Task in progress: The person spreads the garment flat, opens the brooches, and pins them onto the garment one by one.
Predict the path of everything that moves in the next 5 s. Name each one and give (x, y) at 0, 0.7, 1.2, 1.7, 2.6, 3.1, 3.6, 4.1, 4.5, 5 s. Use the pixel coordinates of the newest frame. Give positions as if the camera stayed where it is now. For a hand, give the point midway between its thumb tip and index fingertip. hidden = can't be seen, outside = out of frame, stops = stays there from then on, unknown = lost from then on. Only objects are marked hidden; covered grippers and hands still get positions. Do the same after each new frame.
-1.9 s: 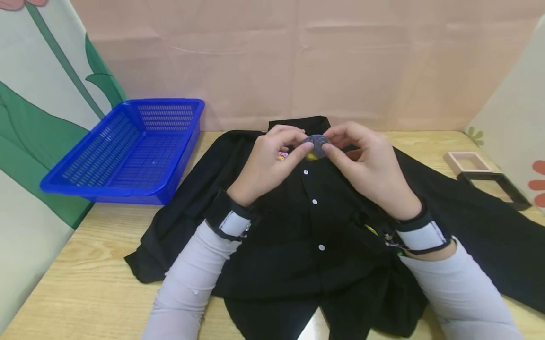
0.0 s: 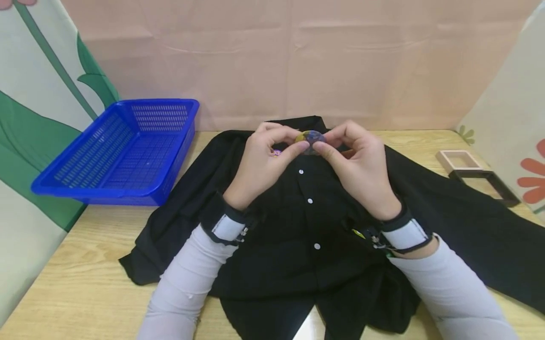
gray and yellow round brooch: (310, 143) (298, 143) (304, 150) (306, 153) (311, 156) (311, 156) (314, 156) stops
left hand: (321, 144) (309, 144) (317, 150) (319, 153) (320, 153) (324, 157) (329, 158) (329, 159) (326, 156) (330, 159)
right hand: (333, 144) (346, 130) (334, 151) (335, 154) stops

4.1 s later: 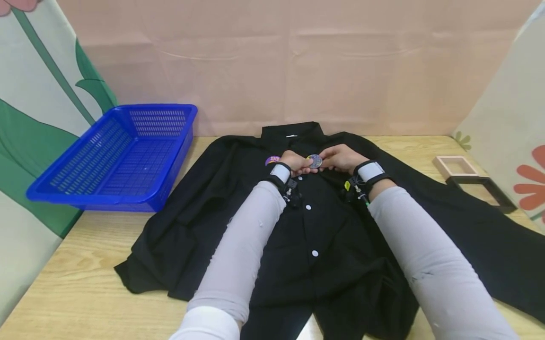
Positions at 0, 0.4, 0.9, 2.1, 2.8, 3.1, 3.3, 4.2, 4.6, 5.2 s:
right hand: (332, 163) (332, 163) (331, 163) (330, 159) (330, 157) (332, 156) (329, 151) (326, 154) (324, 155) (322, 153)

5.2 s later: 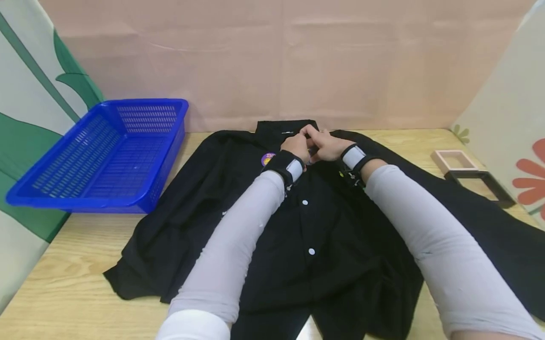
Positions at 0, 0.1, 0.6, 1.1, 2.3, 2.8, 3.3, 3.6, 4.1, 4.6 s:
left hand: (321, 152) (321, 151) (322, 156) (321, 151) (320, 151) (304, 140) (277, 146) stops
right hand: (320, 149) (319, 148) (320, 149) (314, 142) (325, 147) (335, 141) (328, 145) (328, 145) (339, 146) unknown

